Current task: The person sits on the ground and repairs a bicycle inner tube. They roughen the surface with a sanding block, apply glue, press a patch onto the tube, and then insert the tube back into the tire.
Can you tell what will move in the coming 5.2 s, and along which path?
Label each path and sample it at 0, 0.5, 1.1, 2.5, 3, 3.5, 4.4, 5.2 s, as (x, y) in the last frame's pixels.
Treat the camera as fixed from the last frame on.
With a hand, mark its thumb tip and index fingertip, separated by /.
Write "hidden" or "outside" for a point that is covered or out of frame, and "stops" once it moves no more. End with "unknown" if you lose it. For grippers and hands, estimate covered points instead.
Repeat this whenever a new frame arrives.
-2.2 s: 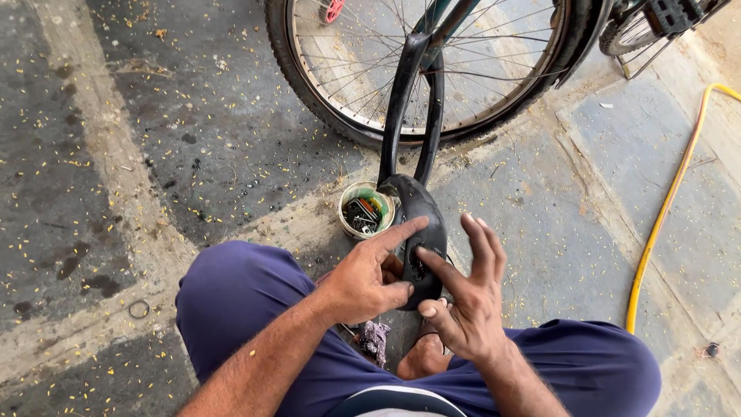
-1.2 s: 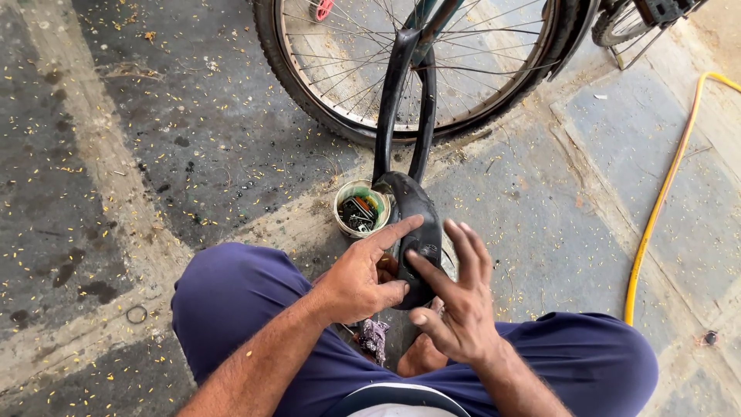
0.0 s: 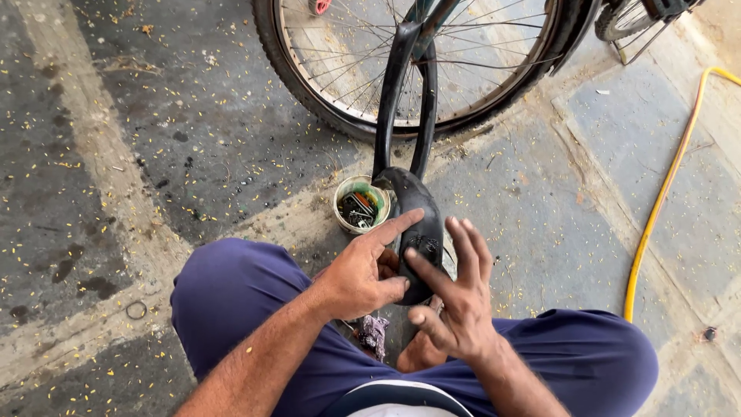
black bicycle inner tube: (418, 234) (419, 234) (418, 235) (414, 234) (412, 234) (411, 233) (356, 172) (356, 167)
left hand: (400, 286)/(420, 214) (402, 288)/(422, 214) (402, 286)/(424, 213) (397, 288)/(417, 212) (394, 285)/(414, 208) (390, 284)/(410, 210) (352, 217)/(342, 157) (349, 205)/(347, 148)
right hand: (416, 312)/(419, 253) (402, 322)/(418, 246) (427, 310)/(433, 248) (394, 324)/(409, 252) (399, 313)/(424, 242) (391, 325)/(411, 259) (383, 291)/(381, 284) (435, 292)/(448, 279)

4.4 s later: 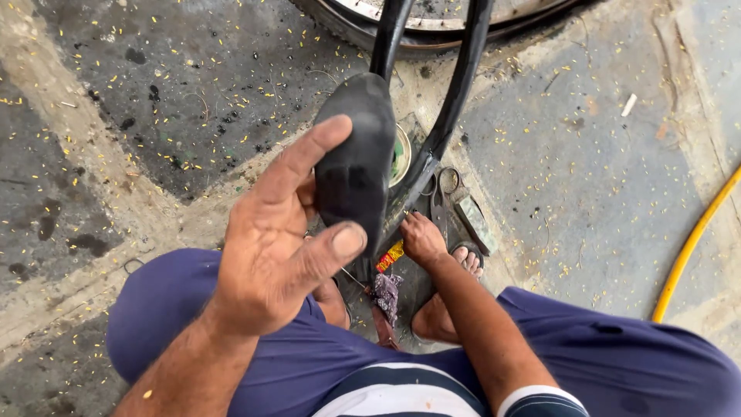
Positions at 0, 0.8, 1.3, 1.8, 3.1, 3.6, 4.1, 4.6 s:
black bicycle inner tube: (355, 162) (354, 161) (361, 153) (379, 159) (400, 154) (404, 161) (393, 187) (390, 204)
red and yellow glue tube: (390, 256) (390, 256) (390, 256) (390, 256) (417, 228) (422, 211) (474, 186) (502, 210)
green sanding block: (474, 224) (469, 213) (477, 208) (482, 212) stops
left hand: (349, 238)/(337, 132) (342, 234)/(342, 123) (333, 250)/(341, 134) (362, 265)/(351, 131) (394, 201)/(413, 184) (394, 209)/(414, 187) (368, 194)/(363, 182) (355, 264)/(344, 244)
right hand: (399, 233)/(397, 225) (455, 233)/(472, 218) (477, 215)/(497, 210) (404, 257)/(401, 246) (437, 231)/(446, 198) (430, 222)/(454, 196) (475, 199)/(504, 177) (502, 207)/(527, 195)

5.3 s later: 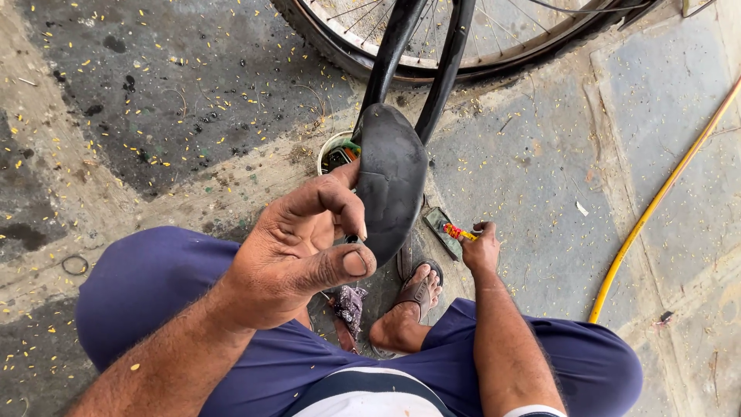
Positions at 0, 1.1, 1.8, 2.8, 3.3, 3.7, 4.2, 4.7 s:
black bicycle inner tube: (388, 183) (386, 183) (402, 189) (405, 197) (373, 216) (373, 214) (378, 195) (373, 193)
red and yellow glue tube: (457, 233) (456, 238) (442, 240) (410, 269) (499, 239) hidden hidden hidden
small black glue cap: hidden hidden hidden (388, 228) (519, 193) hidden hidden hidden
left hand: (362, 267)/(352, 235) (369, 254)/(371, 227) (379, 208)/(381, 188) (390, 228)/(389, 220) (298, 244)/(347, 133) (264, 274)/(327, 140) (254, 272)/(320, 153) (249, 273)/(320, 160)
right hand: (457, 231)/(479, 222) (466, 234)/(478, 217) (448, 250)/(470, 221) (410, 267)/(438, 241) (475, 256)/(495, 210) (373, 173)/(402, 142) (412, 266)/(433, 228) (416, 263)/(437, 228)

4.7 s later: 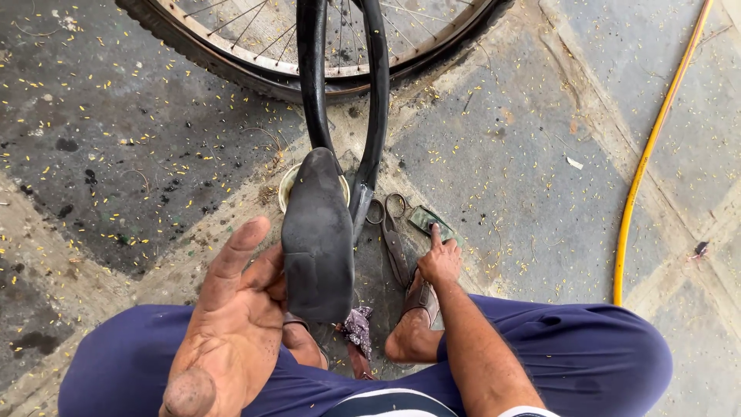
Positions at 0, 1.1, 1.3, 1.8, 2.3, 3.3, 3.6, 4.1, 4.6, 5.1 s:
black bicycle inner tube: (317, 236) (324, 236) (323, 235) (324, 235) (326, 238) (331, 238) stops
left hand: (185, 372)/(265, 213) (182, 389)/(276, 223) (182, 388)/(279, 221) (186, 388)/(284, 223) (192, 387)/(287, 224) (199, 378)/(292, 224) (198, 387)/(295, 224) (206, 383)/(300, 227) stops

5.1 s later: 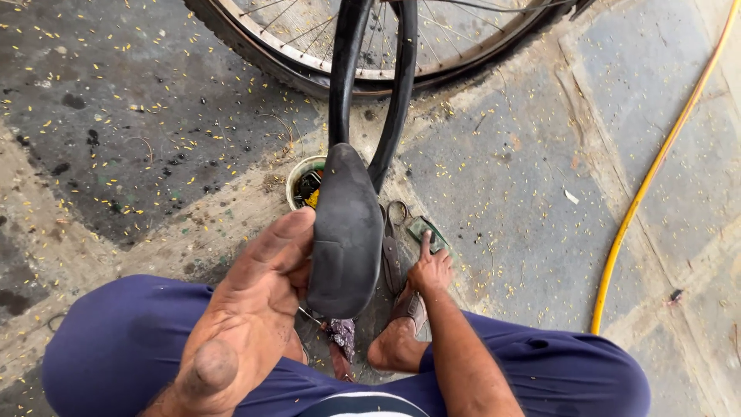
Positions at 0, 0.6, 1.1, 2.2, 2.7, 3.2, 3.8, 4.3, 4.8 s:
black bicycle inner tube: (346, 232) (345, 233) (348, 231) hidden hidden (350, 231) (350, 230) (344, 233) (347, 249)
right hand: (421, 271)/(432, 225) (420, 277)/(432, 235) (423, 274)/(434, 231) (417, 275)/(435, 230) (415, 276)/(433, 230) (417, 280)/(436, 234) (415, 278)/(429, 234) (414, 277)/(433, 233) (434, 214)/(437, 210)

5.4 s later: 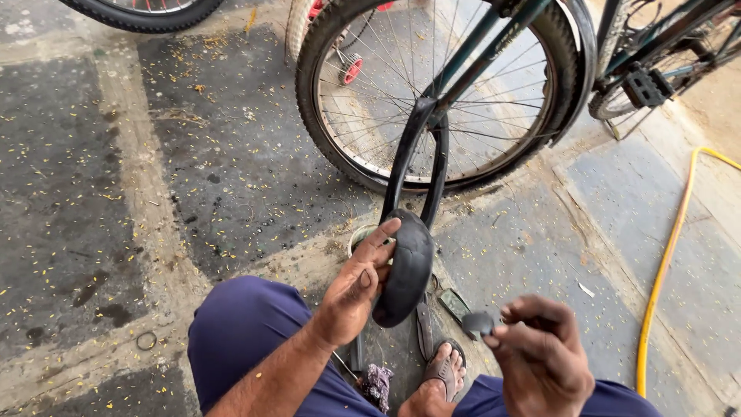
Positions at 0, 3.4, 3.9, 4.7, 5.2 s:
small black rubber patch: (478, 323) hidden hidden hidden (447, 301)
left hand: (370, 275)/(396, 222) (403, 290)/(404, 224) (398, 296)/(406, 224) (397, 298)/(406, 225) (403, 300)/(411, 229)

